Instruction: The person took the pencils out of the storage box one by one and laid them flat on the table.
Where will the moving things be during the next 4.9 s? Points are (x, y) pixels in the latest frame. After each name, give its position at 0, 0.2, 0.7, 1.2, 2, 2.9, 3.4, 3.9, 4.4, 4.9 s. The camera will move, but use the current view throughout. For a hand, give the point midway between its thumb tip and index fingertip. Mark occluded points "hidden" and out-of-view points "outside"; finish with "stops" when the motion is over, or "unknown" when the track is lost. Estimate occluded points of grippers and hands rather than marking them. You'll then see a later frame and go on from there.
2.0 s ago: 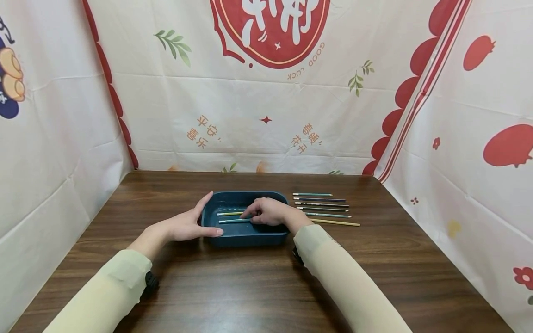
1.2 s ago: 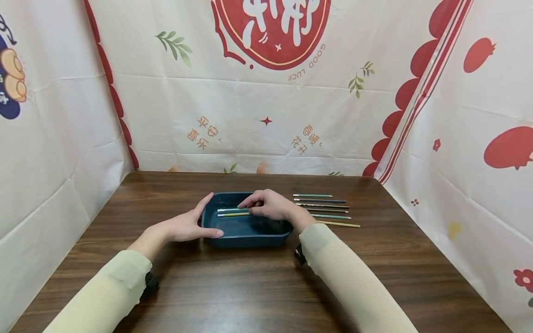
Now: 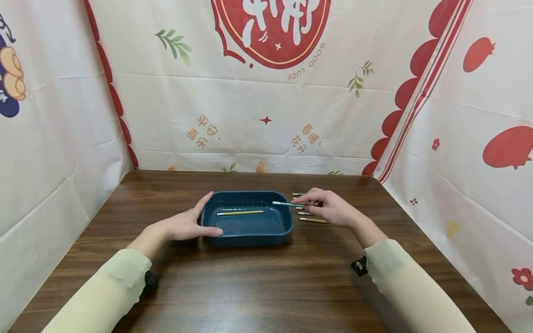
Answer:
teal pencil: (298, 205) (309, 208) (327, 221) (330, 228) stops
right hand: (308, 206) (318, 209) (334, 221) (335, 227) (333, 228) (333, 225) (324, 215) (292, 202) (260, 203) (248, 204)

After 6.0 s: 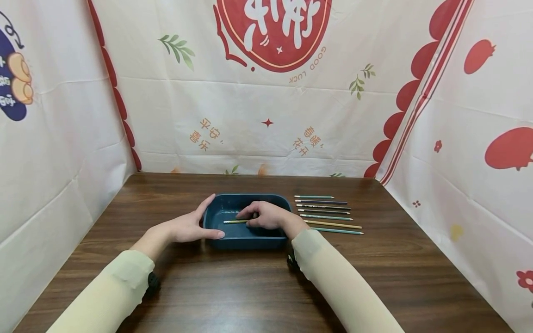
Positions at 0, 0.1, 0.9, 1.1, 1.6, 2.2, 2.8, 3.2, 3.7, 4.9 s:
yellow pencil: (247, 221) (247, 222) (250, 221) (250, 221) (247, 218) (253, 205) (303, 211) (324, 221) (334, 234) hidden
right hand: (251, 221) (251, 222) (253, 221) (253, 221) (250, 219) (257, 205) (306, 211) (326, 220) (335, 233) unknown

